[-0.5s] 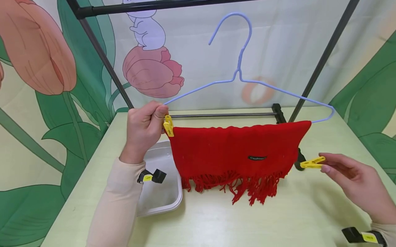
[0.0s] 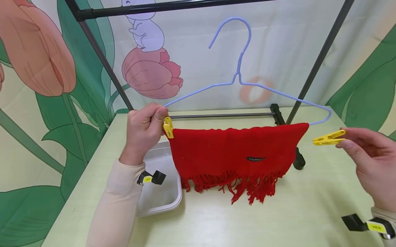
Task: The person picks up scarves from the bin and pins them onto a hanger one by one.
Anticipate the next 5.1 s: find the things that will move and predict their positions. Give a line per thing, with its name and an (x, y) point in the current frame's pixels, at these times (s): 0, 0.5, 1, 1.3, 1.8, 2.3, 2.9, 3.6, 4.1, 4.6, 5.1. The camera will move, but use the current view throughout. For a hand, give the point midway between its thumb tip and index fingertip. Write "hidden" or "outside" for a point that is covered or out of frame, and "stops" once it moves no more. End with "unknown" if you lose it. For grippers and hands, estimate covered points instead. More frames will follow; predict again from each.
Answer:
light blue wire hanger: (238, 76) (241, 79) (243, 80) (244, 82) (246, 84) (246, 84) (251, 89) (257, 96) (272, 87) (281, 86) (275, 80)
red fringed scarf: (235, 157) (236, 159) (236, 159) (236, 161) (235, 161) (236, 163) (241, 167) (247, 168) (258, 164) (264, 166) (262, 161)
yellow clothespin: (168, 128) (170, 128) (171, 128) (171, 129) (172, 130) (172, 130) (175, 130) (183, 132) (200, 116) (207, 113) (205, 108)
yellow clothespin: (329, 139) (326, 123) (315, 126) (312, 128) (311, 128) (314, 130) (323, 143) (328, 146) (339, 148) (349, 152) (342, 145)
left hand: (171, 114) (173, 115) (174, 115) (174, 116) (176, 117) (176, 118) (179, 118) (180, 119) (131, 106) (135, 101) (136, 104)
right hand: (330, 133) (327, 115) (312, 117) (308, 121) (311, 124) (315, 125) (317, 136) (320, 133) (331, 135) (342, 138) (336, 132)

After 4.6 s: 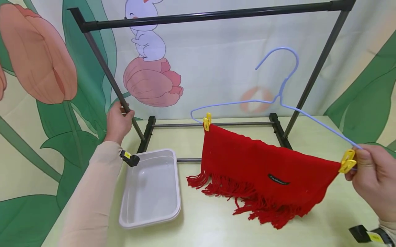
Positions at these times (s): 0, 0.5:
light blue wire hanger: (280, 96) (274, 90)
yellow clothespin: (347, 161) (341, 154)
right hand: (341, 148) (335, 142)

